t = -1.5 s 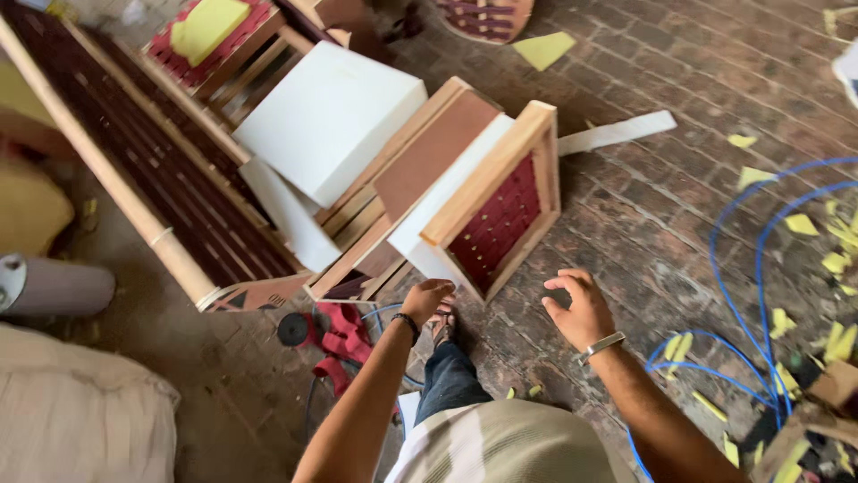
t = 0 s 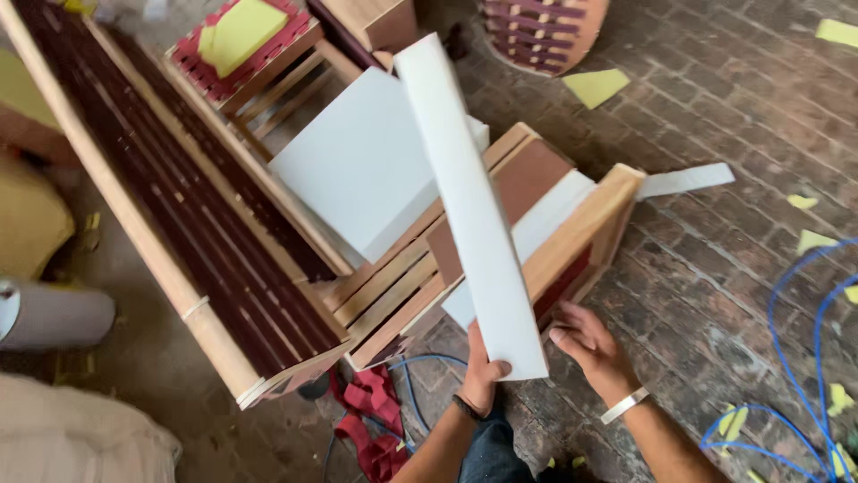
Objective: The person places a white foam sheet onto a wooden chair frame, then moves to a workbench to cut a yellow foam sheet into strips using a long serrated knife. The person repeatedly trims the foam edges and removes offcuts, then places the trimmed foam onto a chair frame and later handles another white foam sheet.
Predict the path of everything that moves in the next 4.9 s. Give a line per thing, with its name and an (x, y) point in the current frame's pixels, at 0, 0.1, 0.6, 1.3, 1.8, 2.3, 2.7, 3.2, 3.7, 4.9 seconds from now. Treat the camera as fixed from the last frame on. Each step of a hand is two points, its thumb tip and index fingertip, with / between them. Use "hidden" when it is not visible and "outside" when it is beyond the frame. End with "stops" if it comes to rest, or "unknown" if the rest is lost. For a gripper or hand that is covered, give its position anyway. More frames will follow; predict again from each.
long white foam block: (472, 208) (593, 190) outside outside outside outside outside stops
left hand: (507, 367)/(494, 314) (559, 366)/(554, 306) (791, 420)/outside outside outside outside outside outside outside outside
right hand: (558, 332)/(560, 304) (616, 332)/(618, 305) outside outside outside outside outside outside outside outside

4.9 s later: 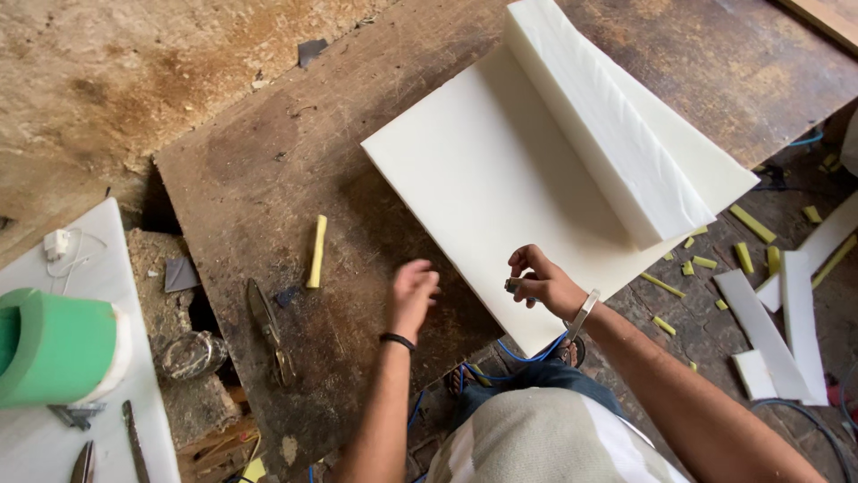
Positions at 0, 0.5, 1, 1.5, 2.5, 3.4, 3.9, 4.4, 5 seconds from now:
long white foam block: (607, 121) (607, 121) (607, 121) (607, 121) (586, 118) (630, 221) (619, 234) (620, 234) (627, 237)
blue tape measure: (517, 284) (682, 271) (793, 156) (809, 155) (406, 337) (420, 343) stops
left hand: (433, 273)/(421, 266) (501, 297)/(493, 300) (507, 349)/(493, 357) (510, 346)/(497, 353) (413, 332)/(391, 325) (525, 318)/(499, 321) (519, 328)/(491, 330) (515, 329)/(482, 336) (517, 328)/(493, 334)
right hand: (514, 284)/(512, 265) (657, 280)/(651, 277) (738, 171)/(728, 171) (756, 187)/(745, 168) (617, 211)/(664, 153) (761, 173)/(759, 184) (759, 151)/(744, 149) (765, 158)/(747, 158) (770, 168)/(745, 167)

